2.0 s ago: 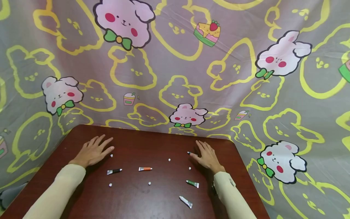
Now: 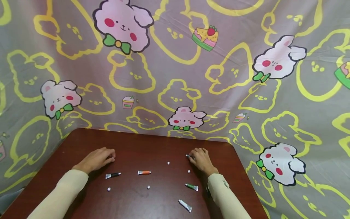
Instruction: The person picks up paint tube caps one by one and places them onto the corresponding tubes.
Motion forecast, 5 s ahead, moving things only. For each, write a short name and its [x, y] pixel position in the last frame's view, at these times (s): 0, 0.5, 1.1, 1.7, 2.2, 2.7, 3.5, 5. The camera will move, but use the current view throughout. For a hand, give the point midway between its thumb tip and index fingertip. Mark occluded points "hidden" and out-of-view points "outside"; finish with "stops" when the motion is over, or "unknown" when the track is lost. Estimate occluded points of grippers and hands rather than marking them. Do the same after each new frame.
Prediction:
blue paint tube: [190, 158] [185, 156] [179, 157] [173, 159] [168, 161] [165, 163] [161, 167] [160, 168]
small white cap: [114, 158] [121, 157] [130, 157] [139, 160] [145, 161] [149, 163] [151, 165] [152, 167]
left hand: [113, 161] [121, 158] [129, 158] [139, 161] [144, 163] [149, 165] [151, 167] [153, 169]
right hand: [190, 158] [185, 156] [178, 157] [172, 160] [167, 162] [164, 164] [159, 167] [158, 169]

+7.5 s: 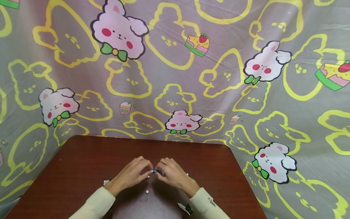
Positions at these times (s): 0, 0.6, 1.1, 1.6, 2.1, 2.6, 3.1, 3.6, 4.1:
blue paint tube: [158, 172] [158, 172] [158, 172] [158, 172] [158, 172] [158, 173] [159, 173] [167, 169] [174, 168]
small white cap: [151, 172] [151, 171] [151, 171] [152, 171] [152, 172] [152, 172] [152, 172] [161, 168] [167, 166]
right hand: [156, 173] [155, 173] [156, 172] [156, 173] [157, 173] [156, 173] [157, 174] [165, 171] [174, 170]

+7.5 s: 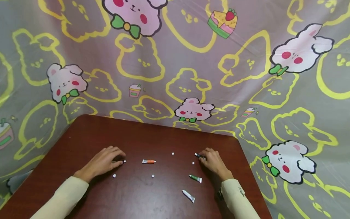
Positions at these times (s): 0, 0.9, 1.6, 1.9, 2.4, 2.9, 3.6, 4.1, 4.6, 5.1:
left hand: [123, 160] [125, 161] [126, 162] [126, 162] [126, 162] [126, 162] [126, 163] [126, 162] [130, 161] [136, 161]
right hand: [200, 158] [196, 164] [194, 176] [195, 177] [194, 177] [193, 175] [192, 163] [192, 164] [191, 164] [187, 164]

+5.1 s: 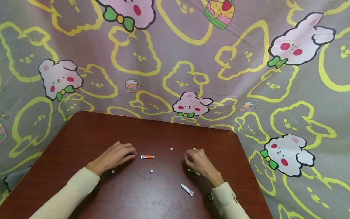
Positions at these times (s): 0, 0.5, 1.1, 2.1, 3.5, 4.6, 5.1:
black paint tube: hidden [141, 157] [147, 157] [154, 159] [158, 162] [166, 176] [166, 176]
small white cap: [185, 158] [182, 158] [178, 160] [172, 161] [165, 164] [167, 162] [168, 162]
left hand: [134, 157] [144, 158] [150, 160] [157, 161] [160, 166] [163, 165] [164, 172]
right hand: [185, 159] [182, 161] [177, 162] [171, 163] [165, 165] [165, 163] [168, 164]

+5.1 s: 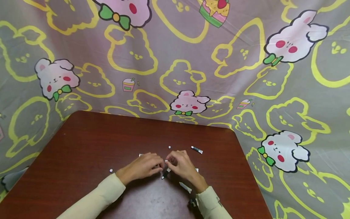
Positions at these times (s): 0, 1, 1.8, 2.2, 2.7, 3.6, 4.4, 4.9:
black paint tube: [165, 174] [166, 175] [162, 166] [157, 160] stops
small white cap: [166, 161] [170, 160] [170, 158] [169, 158] [167, 159] [163, 160] [161, 177] [160, 188]
left hand: [162, 170] [165, 174] [161, 167] [156, 161] stops
right hand: [166, 162] [170, 162] [169, 160] [169, 160] [167, 161] [163, 161] [162, 160] [159, 180]

